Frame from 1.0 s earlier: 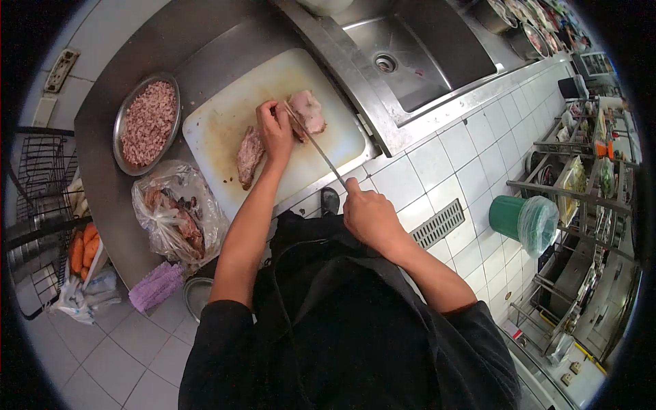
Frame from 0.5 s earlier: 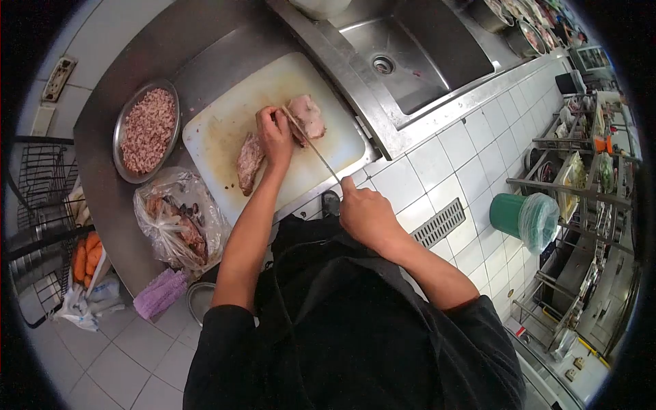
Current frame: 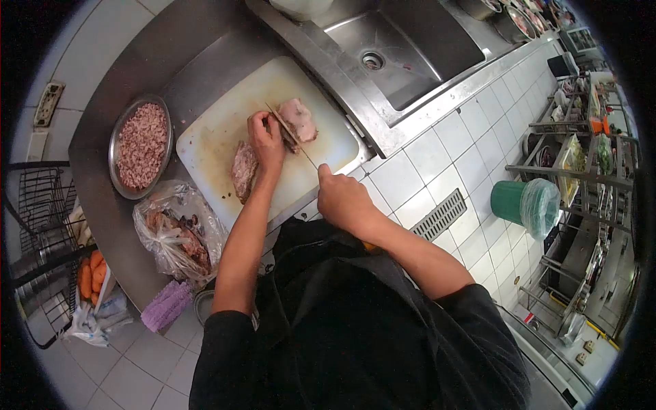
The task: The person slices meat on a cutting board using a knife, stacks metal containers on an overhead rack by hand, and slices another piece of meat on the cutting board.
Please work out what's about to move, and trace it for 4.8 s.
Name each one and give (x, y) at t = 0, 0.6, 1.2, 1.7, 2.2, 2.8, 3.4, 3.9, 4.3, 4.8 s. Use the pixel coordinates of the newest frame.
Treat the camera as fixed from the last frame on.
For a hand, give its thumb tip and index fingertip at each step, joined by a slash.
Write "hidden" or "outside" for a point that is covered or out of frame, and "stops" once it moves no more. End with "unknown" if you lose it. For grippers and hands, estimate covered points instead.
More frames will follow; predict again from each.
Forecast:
long knife with yellow handle: (305, 153) (304, 157) (300, 152) (299, 155) (300, 155) (297, 152) (306, 162) (310, 167) (300, 143) (312, 163)
right hand: (329, 190)/(330, 184) (326, 195)/(327, 188) (315, 185)/(316, 179) (314, 187)/(316, 181) (316, 188)/(317, 182) (310, 179)/(312, 175) (321, 190)/(323, 184) (323, 188)/(324, 184) (314, 161)/(317, 157) (326, 191)/(332, 184)

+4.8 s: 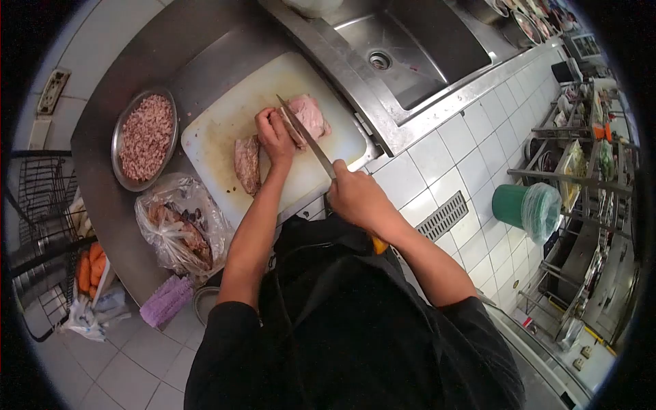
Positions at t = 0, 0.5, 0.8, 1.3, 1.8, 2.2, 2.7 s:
long knife with yellow handle: (322, 158) (336, 159) (353, 159) (364, 159) (341, 166) (335, 169) (332, 168)
browned slab of cooked meat: (292, 129) (300, 126) (298, 128) (301, 138) (284, 164) (284, 164) (269, 158)
long narrow piece of cooked meat: (247, 164) (247, 164) (247, 164) (247, 164) (238, 160) (211, 135) (211, 141)
left hand: (274, 114)/(272, 110) (295, 118)/(278, 115) (277, 150)/(266, 138) (295, 132)/(284, 117) (251, 177)/(227, 163) (219, 147)/(198, 134) (272, 182)/(274, 162)
right hand: (335, 186)/(341, 179) (350, 183)/(356, 180) (364, 179)/(369, 182) (376, 183)/(380, 186) (358, 189)/(359, 187) (350, 185)/(352, 190) (347, 181)/(350, 191)

